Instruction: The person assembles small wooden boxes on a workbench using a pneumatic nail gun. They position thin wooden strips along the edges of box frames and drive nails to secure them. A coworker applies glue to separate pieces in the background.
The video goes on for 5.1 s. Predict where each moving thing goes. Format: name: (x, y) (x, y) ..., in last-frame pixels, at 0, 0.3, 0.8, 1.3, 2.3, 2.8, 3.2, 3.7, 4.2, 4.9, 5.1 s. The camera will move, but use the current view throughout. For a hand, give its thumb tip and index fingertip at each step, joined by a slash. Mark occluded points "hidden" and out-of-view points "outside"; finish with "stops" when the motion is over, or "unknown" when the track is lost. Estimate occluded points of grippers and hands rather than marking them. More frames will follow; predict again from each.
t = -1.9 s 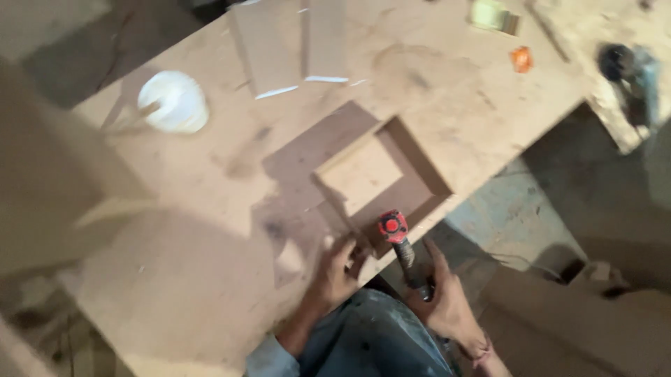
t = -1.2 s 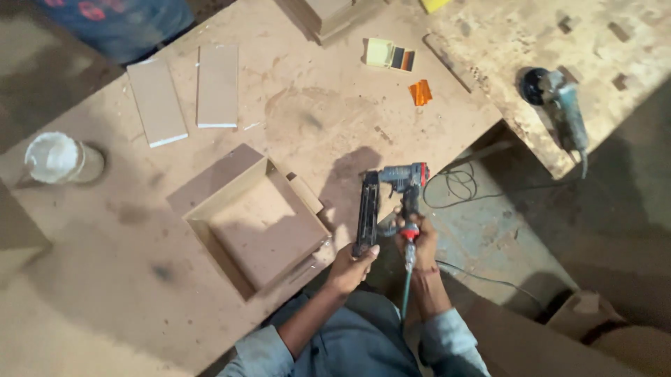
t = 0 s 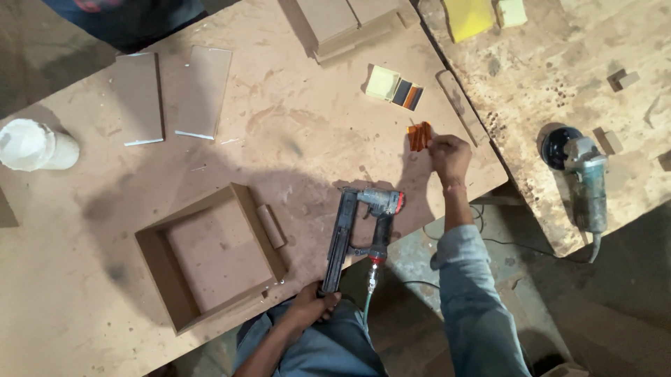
pneumatic nail gun: (363, 228) (362, 227) (363, 225) (364, 227) (356, 227) (357, 232) (354, 231) (358, 230) (354, 224) (363, 210) (367, 228)
orange strip of nails: (427, 136) (418, 196) (392, 268) (365, 238) (344, 203) (343, 212) (340, 209) (343, 204) hidden hidden hidden
left hand: (338, 294)/(334, 294) (337, 293)/(333, 294) (339, 293)/(333, 295) (340, 294)/(335, 295) (340, 295)/(335, 294) (341, 294)/(336, 294) (339, 294)/(335, 291) (340, 288)/(331, 283) (336, 267)/(330, 267) (344, 242)/(338, 249) (345, 260)/(344, 273)
right hand: (433, 140)/(434, 140) (429, 191)/(430, 198) (399, 258)/(402, 265) (367, 254)/(371, 232) (349, 207)/(348, 204) (355, 222)/(350, 205) (349, 224)/(345, 203) (352, 231)/(345, 215) (357, 233)/(340, 202) (373, 231)/(373, 224) (383, 241)/(365, 236)

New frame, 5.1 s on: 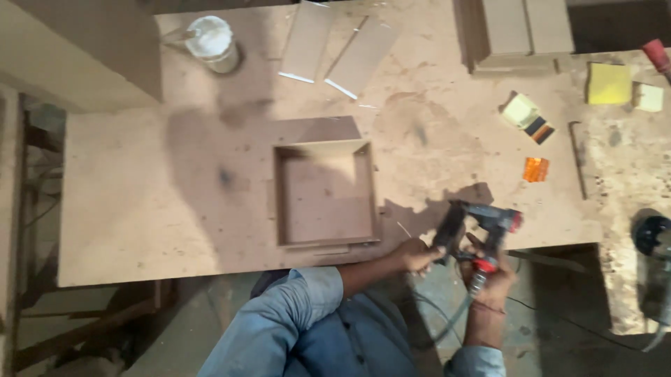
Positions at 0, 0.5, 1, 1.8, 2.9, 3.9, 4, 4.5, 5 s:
pneumatic nail gun: (478, 232) (296, 228) (191, 194) (192, 186) (181, 180) (231, 292) (234, 309) (241, 325) (230, 288)
left hand: (443, 252)/(429, 265) (220, 234)/(224, 219) (166, 193)/(170, 174) (171, 185)/(172, 162) (156, 176)/(157, 154) (211, 247)/(222, 221) (217, 246)/(225, 224) (223, 243)/(243, 231) (232, 240)/(252, 248)
right hand: (497, 248)/(476, 238) (274, 262)/(312, 223) (168, 222)/(203, 187) (169, 209)/(205, 182) (162, 209)/(198, 180) (215, 316)/(253, 299) (218, 324)/(250, 319) (243, 323)/(243, 328) (225, 295)/(227, 290)

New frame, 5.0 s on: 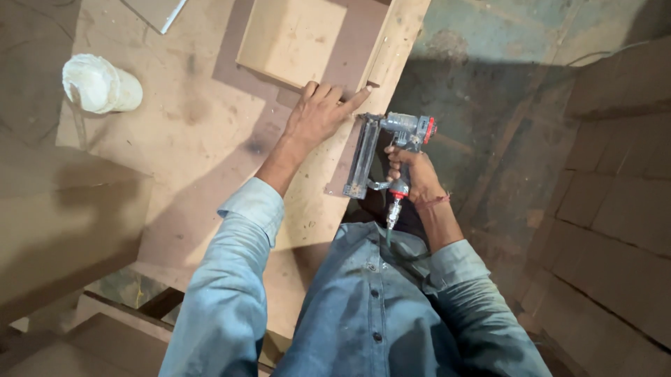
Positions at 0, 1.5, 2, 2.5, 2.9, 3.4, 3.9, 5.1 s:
pneumatic nail gun: (390, 150) (384, 153) (385, 154) (369, 168) (349, 161) (349, 162) (349, 162) (340, 150)
left hand: (342, 112)/(368, 93) (341, 114)/(366, 98) (347, 103)/(363, 96) (309, 134)/(310, 112) (323, 155)/(313, 146) (317, 154)/(312, 145) (317, 155)/(312, 147) (301, 144)/(300, 134)
right hand: (393, 159)/(389, 154) (389, 166)/(386, 157) (389, 168)/(385, 157) (375, 173)/(371, 148) (333, 189)/(347, 155) (329, 190)/(351, 162) (325, 192)/(347, 168) (322, 186)/(345, 154)

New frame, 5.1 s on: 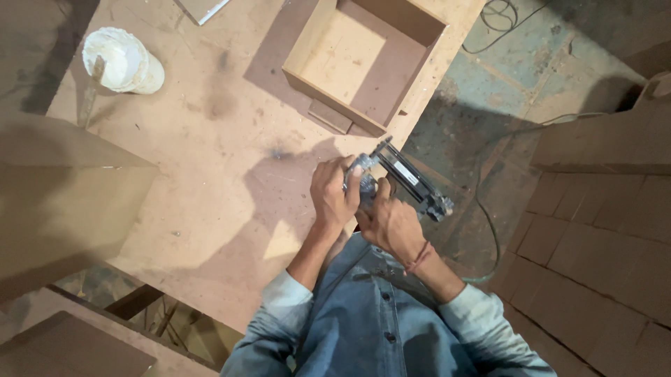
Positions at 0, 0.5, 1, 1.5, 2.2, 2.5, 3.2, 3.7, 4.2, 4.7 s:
pneumatic nail gun: (390, 180) (535, 159) outside outside hidden hidden outside stops
assembled wooden box frame: (365, 63) (365, 63) (365, 63) (433, 51) (343, 77) (198, 166) (160, 170) (136, 207) stops
left hand: (354, 168)/(352, 158) (358, 152)/(354, 143) (372, 95)/(368, 83) (401, 87)/(370, 90) (299, 143)/(288, 136) (176, 215)/(152, 214) (116, 217)/(109, 220) (298, 142)/(288, 136) (383, 65)/(373, 57) (409, 56)/(400, 43)
right hand: (360, 212)/(386, 184) (530, 163)/(564, 125) outside outside (406, 19)/outside (366, 118)/(349, 92) (382, 167)/(361, 138) outside outside outside

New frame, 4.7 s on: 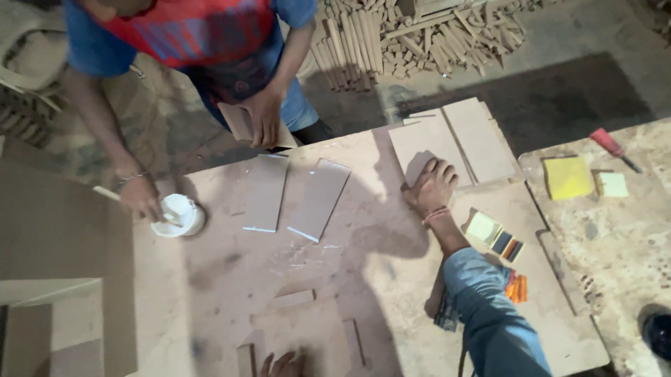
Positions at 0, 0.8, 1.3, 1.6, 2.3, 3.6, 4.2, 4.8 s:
plain wooden side panel: (428, 153) (350, 289) (259, 375) outside (258, 376) outside stops
plain wooden side panel: hidden (361, 289) (364, 346) (365, 352) (364, 355) (364, 355) (365, 366) (358, 366)
wooden panel with glued ends: (319, 200) (319, 200) (319, 200) (319, 200) (327, 207) (289, 335) (297, 328) (295, 328)
left hand: (305, 359)/(305, 346) outside/(280, 373) outside outside/(248, 372) outside/(249, 374) (248, 373)/(236, 337) stops
right hand: (407, 184)/(437, 157) (371, 337)/(368, 313) (360, 374)/outside (359, 369)/(368, 374) (305, 209)/(352, 205) (298, 349)/(275, 331) (348, 348)/(357, 313) (342, 349)/(334, 314)

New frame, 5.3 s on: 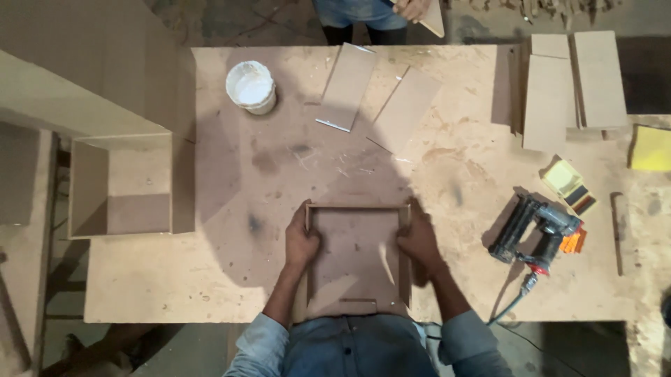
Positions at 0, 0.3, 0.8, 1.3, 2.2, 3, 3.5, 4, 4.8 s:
plain wooden side panel: (309, 254) (303, 247) (303, 247) (298, 244) (282, 256) (289, 251) (308, 250) stops
wooden panel with glued ends: (405, 110) (399, 108) (413, 122) (446, 340) (330, 315) (335, 310) (370, 320) (373, 314) (379, 316)
left hand: (310, 231)/(306, 200) (289, 226)/(266, 209) (242, 247)/(234, 234) (274, 282)/(284, 258) (268, 325)/(284, 294) (283, 314)/(290, 292) (379, 339)/(381, 300) (425, 317)/(425, 285) (426, 315)/(428, 285)
right hand: (401, 231)/(410, 198) (387, 125)/(416, 113) (400, 127)/(442, 114) (464, 358)/(464, 339) (330, 319)/(330, 321) (327, 293)/(330, 312) (411, 324)/(416, 307) (427, 310)/(423, 306) (427, 311)/(422, 306)

